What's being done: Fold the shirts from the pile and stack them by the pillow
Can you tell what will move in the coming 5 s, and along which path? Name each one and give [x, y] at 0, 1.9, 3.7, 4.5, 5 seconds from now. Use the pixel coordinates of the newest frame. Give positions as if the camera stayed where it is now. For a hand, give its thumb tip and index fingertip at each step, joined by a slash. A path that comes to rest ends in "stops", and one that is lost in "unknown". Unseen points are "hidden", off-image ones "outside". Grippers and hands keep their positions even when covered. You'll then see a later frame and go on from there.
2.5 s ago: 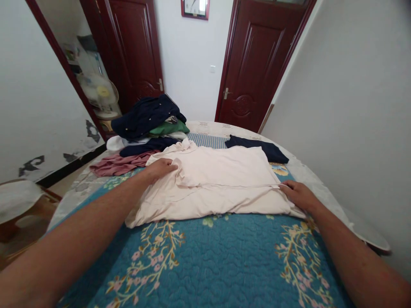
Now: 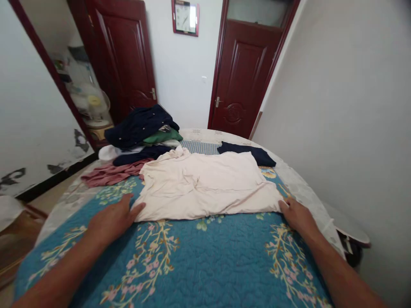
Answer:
cream T-shirt: [205, 186] [201, 202] [199, 201] [199, 205] [198, 206]
left hand: [142, 204]/[132, 198] [183, 200]/[188, 200] [148, 239]/[154, 214] [172, 197]/[175, 192] [171, 199]/[175, 196]
right hand: [280, 201]/[283, 207] [267, 208]/[262, 205] [277, 220]/[280, 206] [231, 206]/[229, 204] [233, 207]/[228, 203]

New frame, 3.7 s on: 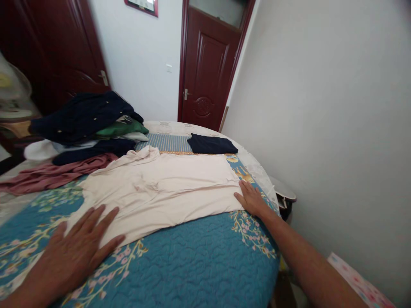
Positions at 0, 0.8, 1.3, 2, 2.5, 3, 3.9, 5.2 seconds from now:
left hand: [115, 235]/[119, 210] [140, 190]/[143, 185] [139, 192]/[143, 189] [135, 191]/[141, 179] [135, 189]/[137, 185] [131, 184]/[125, 181] [114, 186]/[118, 182] [156, 212]/[152, 190]
right hand: [237, 194]/[240, 184] [201, 189]/[199, 188] [202, 190]/[198, 188] [203, 188]/[201, 186] [196, 196]/[191, 187] [194, 198]/[191, 187] [194, 199]/[191, 188] [187, 207]/[184, 193]

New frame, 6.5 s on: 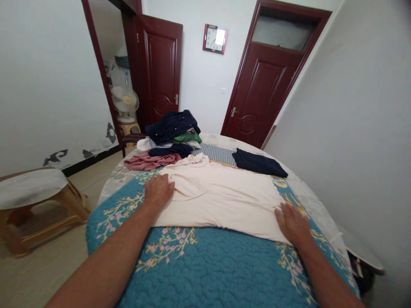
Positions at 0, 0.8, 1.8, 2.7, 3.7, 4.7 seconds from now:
cream T-shirt: [222, 196] [217, 194] [214, 197] [217, 195] [211, 196] [212, 200]
left hand: [174, 182]/[168, 177] [175, 181]/[180, 176] [171, 184]/[173, 181] [174, 188]/[178, 186] stops
right hand: [278, 212]/[279, 206] [186, 181]/[188, 177] [198, 176]/[192, 169] [184, 178]/[191, 186] [180, 179]/[183, 179] [196, 184]/[197, 182]

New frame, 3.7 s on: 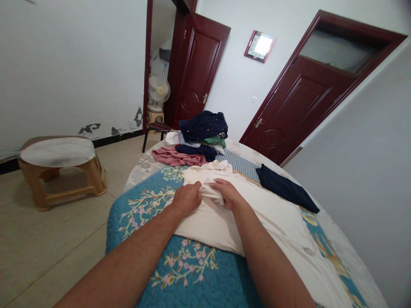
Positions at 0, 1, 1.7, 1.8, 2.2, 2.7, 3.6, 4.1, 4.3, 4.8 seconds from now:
left hand: [197, 194]/[199, 189] [196, 191]/[199, 190] [197, 190]/[198, 189] [196, 191]/[197, 190] [196, 190]/[197, 191] [201, 186]/[197, 191] [205, 185]/[208, 186] [203, 173]/[204, 171] [205, 177]/[208, 171] [204, 174]/[205, 168]
right hand: [209, 186]/[210, 185] [223, 195]/[223, 192] [233, 188]/[230, 191] [236, 188]/[233, 191] [224, 187]/[218, 180] [215, 175]/[211, 174] [229, 192]/[227, 190] [228, 184]/[228, 189] [226, 188]/[227, 191] [232, 186]/[229, 183]

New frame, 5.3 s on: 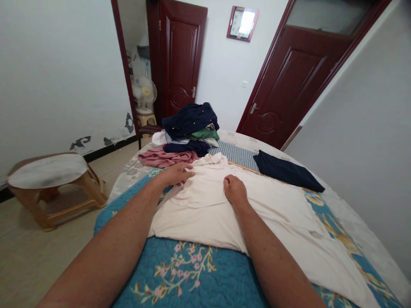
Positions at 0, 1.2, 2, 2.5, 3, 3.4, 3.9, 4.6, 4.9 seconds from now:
cream T-shirt: [230, 209] [239, 204] [239, 204] [239, 200] [236, 199] [243, 204] [243, 204] [243, 204] [236, 204]
left hand: [194, 177]/[194, 170] [204, 195]/[203, 181] unknown
right hand: [226, 180]/[224, 180] [210, 199]/[215, 184] [290, 210]/[282, 202] [334, 235]/[325, 230] [328, 226]/[322, 221] [282, 228]/[283, 209] [308, 251]/[308, 230] [307, 208]/[303, 205] [300, 189]/[295, 185]

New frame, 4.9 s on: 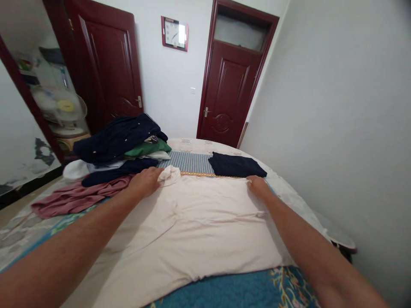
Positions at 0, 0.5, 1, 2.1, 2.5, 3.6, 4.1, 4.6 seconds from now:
cream T-shirt: [196, 221] [195, 228] [195, 228] [197, 234] [203, 234] [192, 229] [194, 231] [188, 232]
right hand: [250, 182]/[247, 179] [252, 182]/[248, 180] [249, 181]/[248, 181] [287, 218]/[282, 215] [284, 220]/[280, 217] [286, 205]/[281, 205] [267, 194]/[263, 193] [268, 195]/[265, 195]

